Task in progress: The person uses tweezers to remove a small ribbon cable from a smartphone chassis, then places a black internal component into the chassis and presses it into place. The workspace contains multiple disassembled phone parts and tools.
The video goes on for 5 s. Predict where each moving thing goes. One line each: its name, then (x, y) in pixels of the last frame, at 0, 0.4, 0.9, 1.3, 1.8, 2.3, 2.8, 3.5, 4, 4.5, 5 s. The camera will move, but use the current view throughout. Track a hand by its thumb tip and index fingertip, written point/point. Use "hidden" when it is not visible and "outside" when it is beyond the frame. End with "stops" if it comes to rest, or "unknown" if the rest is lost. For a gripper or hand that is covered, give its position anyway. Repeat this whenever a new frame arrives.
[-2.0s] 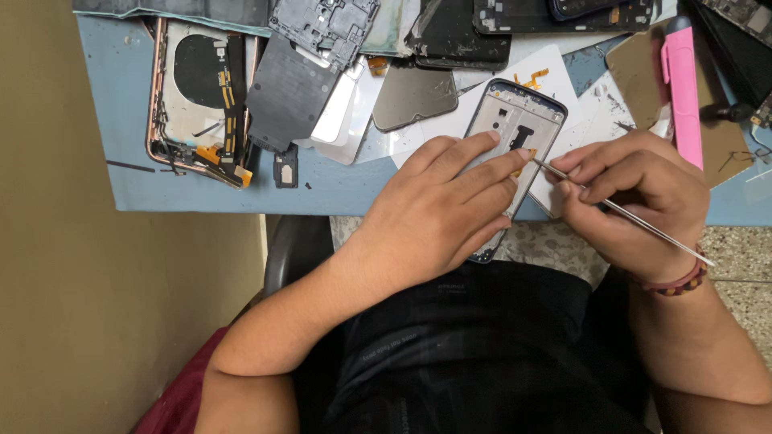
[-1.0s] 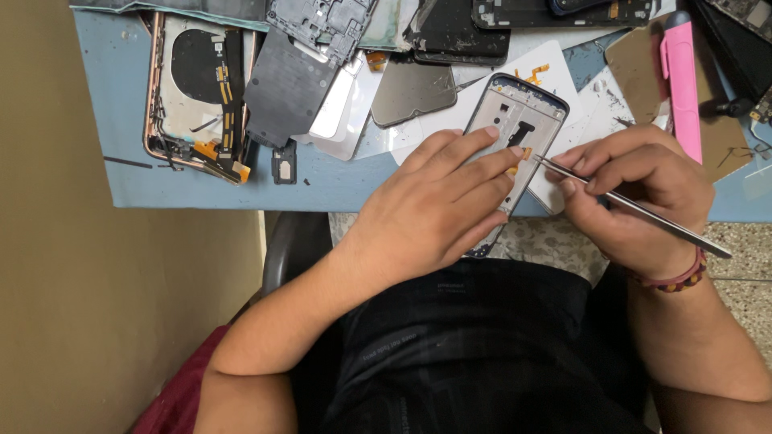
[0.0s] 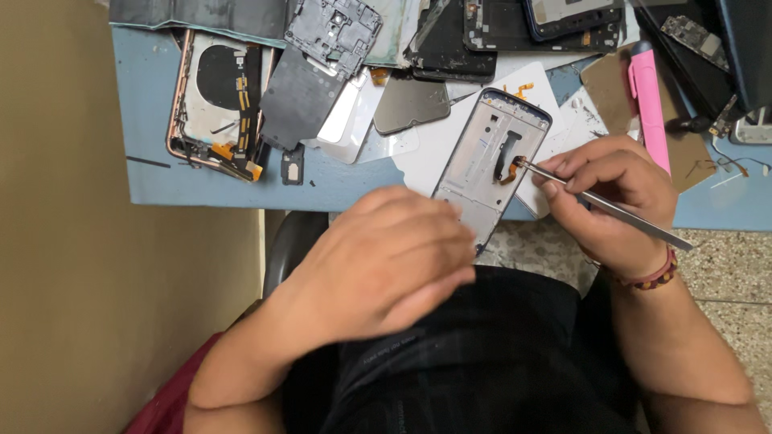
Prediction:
metal tweezers: (606, 205) (609, 205) (610, 206) (605, 205) (602, 203) (612, 201) (623, 197) (621, 200) (613, 198) stops
left hand: (464, 281)/(463, 259) outside/(446, 399) outside outside (474, 305)/(472, 266) (569, 389)/(578, 378) (625, 400)/(638, 411) (600, 378)/(645, 361) (477, 239)/(496, 219) (502, 226)/(502, 197) (513, 239)/(501, 187)
right hand: (551, 185)/(571, 186) (555, 186)/(575, 187) (555, 186)/(575, 190) (551, 186)/(572, 190) (549, 186)/(569, 189) (559, 185)/(580, 185) (567, 180)/(592, 184) (566, 182)/(588, 181) (558, 183)/(581, 181) (559, 182)/(581, 181) (559, 179)/(584, 174)

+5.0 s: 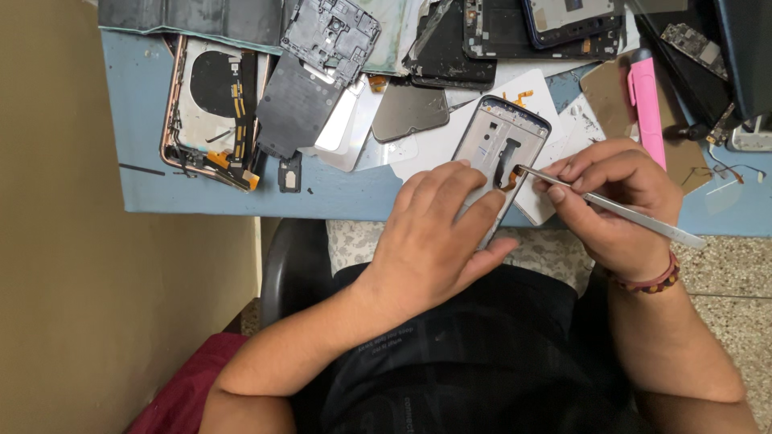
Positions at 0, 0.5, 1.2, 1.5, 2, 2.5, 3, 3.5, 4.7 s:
left hand: (510, 249)/(498, 197) (506, 248)/(500, 187) (488, 246)/(499, 182) (500, 249)/(506, 175) (502, 239)/(507, 164) (498, 240)/(508, 167) stops
right hand: (557, 187)/(582, 183) (556, 188)/(581, 183) (561, 183)/(587, 184) (559, 180)/(590, 178) (560, 177)/(587, 180) (558, 170)/(582, 180) (555, 170)/(579, 180) (558, 169)/(584, 180) (554, 165)/(578, 180)

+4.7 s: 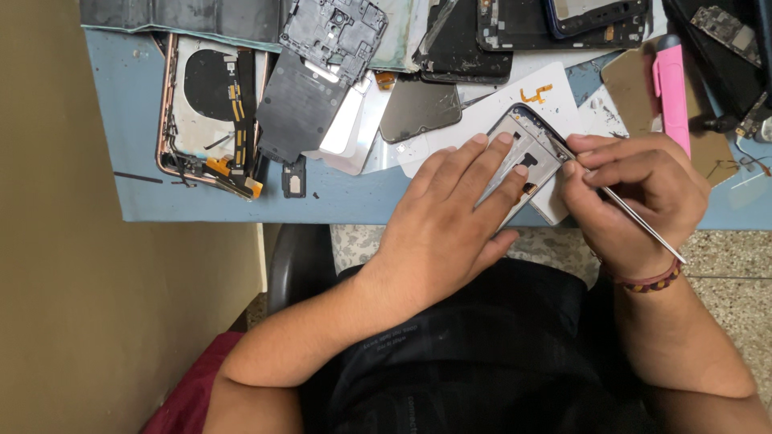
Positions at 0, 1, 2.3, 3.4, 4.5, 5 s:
metal tweezers: (618, 199) (615, 202) (608, 203) (611, 199) (584, 209) (610, 202)
right hand: (567, 161)/(593, 177) (563, 163)/(590, 177) (559, 163)/(588, 178) (563, 158)/(587, 177) (547, 161)/(572, 179) (560, 163)/(588, 180)

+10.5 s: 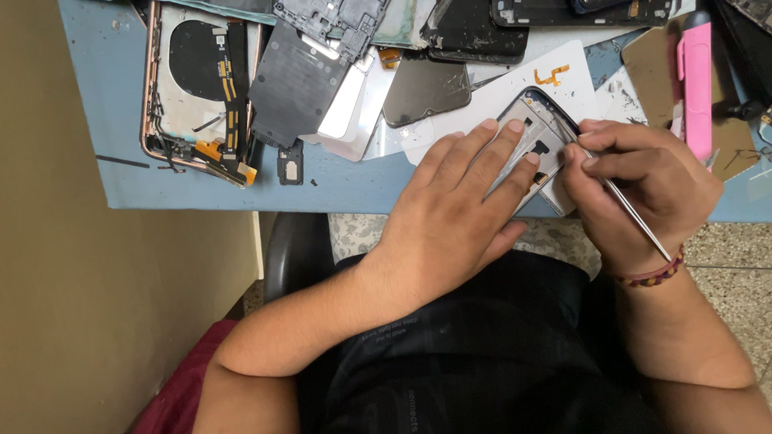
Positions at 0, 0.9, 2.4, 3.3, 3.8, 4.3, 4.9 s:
metal tweezers: (613, 189) (611, 191) (602, 191) (678, 211) (632, 263) hidden hidden
left hand: (520, 230)/(530, 160) (518, 232)/(529, 160) (521, 231)/(531, 160) (487, 273)/(487, 170) (457, 258)/(405, 196) (451, 252)/(408, 190) (431, 250)/(413, 177)
right hand: (564, 150)/(593, 166) (564, 148)/(594, 164) (559, 152)/(583, 162) (623, 178)/(670, 184) (581, 233)/(611, 232) outside/(600, 431) outside

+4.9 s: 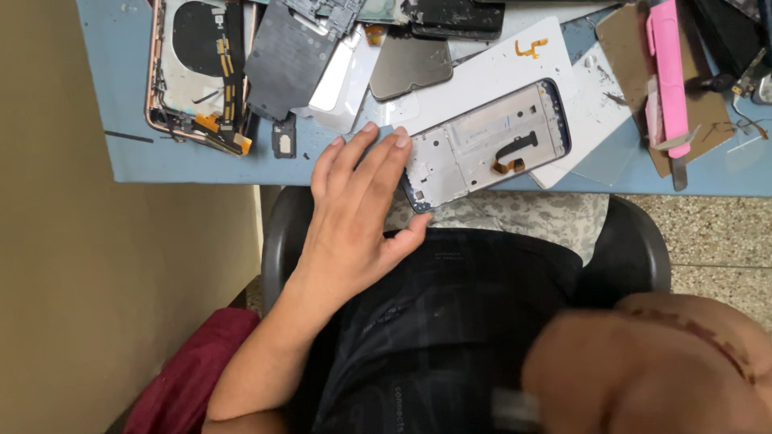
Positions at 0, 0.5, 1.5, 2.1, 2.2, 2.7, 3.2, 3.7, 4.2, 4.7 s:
metal tweezers: hidden (571, 194) (576, 185) (493, 176) (493, 175) (572, 180) (659, 135) (741, 92) (594, 122) (739, 125)
silver phone chassis with dark blue rim: (485, 145) (491, 171) (519, 160) (442, 161) (442, 160) (445, 156) (447, 153) (447, 152) (450, 157) (450, 157)
left hand: (424, 220)/(403, 140) (425, 234)/(423, 153) (438, 224)/(440, 165) (430, 213)/(429, 174) (427, 211)/(429, 173) (426, 207)/(427, 172) (424, 207)/(426, 175) (425, 211)/(431, 181) (422, 206)/(425, 176) (365, 70)/outside
right hand: outside/(590, 416) (504, 231)/(533, 203) (513, 211)/(572, 197) (445, 211)/(480, 181) (445, 211)/(480, 181) (495, 208)/(526, 173) (737, 28)/(708, 50) (683, 51)/(706, 13) (514, 148)/(529, 109) (716, 122)/(698, 56)

